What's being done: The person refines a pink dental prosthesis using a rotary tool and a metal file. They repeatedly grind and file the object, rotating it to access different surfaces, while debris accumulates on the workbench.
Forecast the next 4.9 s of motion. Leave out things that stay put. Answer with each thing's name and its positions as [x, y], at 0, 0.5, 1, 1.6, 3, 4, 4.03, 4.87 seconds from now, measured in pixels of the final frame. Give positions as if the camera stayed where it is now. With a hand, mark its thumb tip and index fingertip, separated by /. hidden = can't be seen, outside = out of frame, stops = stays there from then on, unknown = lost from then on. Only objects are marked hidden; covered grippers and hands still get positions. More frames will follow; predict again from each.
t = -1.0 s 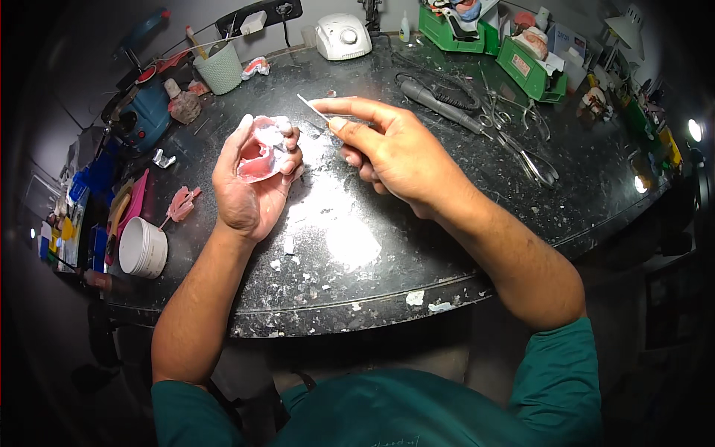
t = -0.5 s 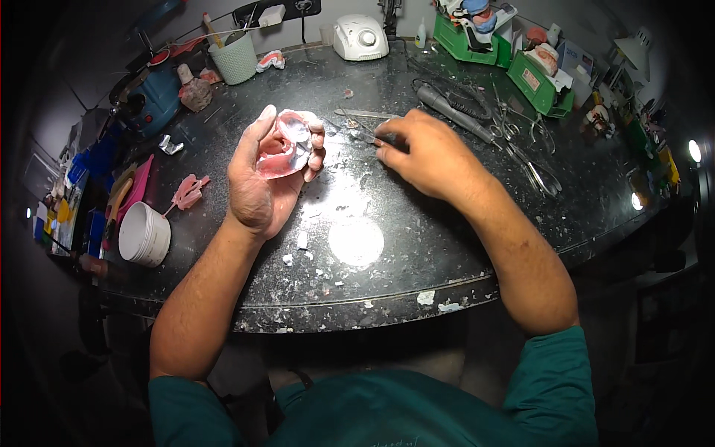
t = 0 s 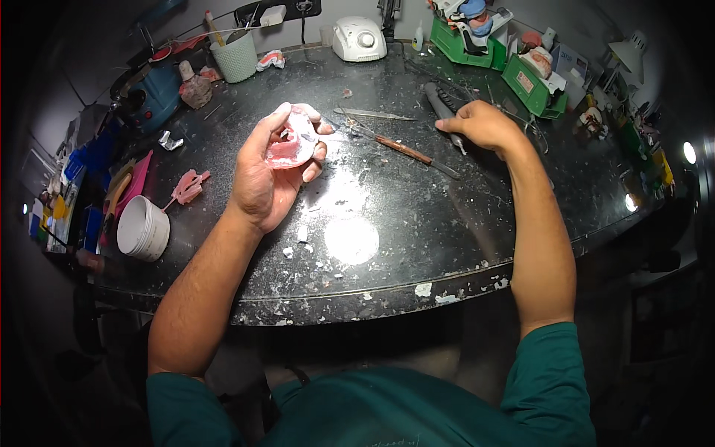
pink dental prosthesis: [290, 137] [318, 142] [318, 162] stops
gray rotary tool handpiece: [445, 114] [429, 155] [398, 188] stops
left hand: [275, 103]/[311, 114] [287, 110]/[333, 113] [286, 125]/[338, 127] [290, 128]/[336, 134] [287, 133]/[332, 136] [285, 129]/[329, 130] stops
right hand: [436, 125]/[461, 133] [356, 146]/[362, 118] [343, 169]/[344, 145] [339, 172]/[345, 148] [342, 175]/[357, 152] [342, 176]/[346, 148] stops

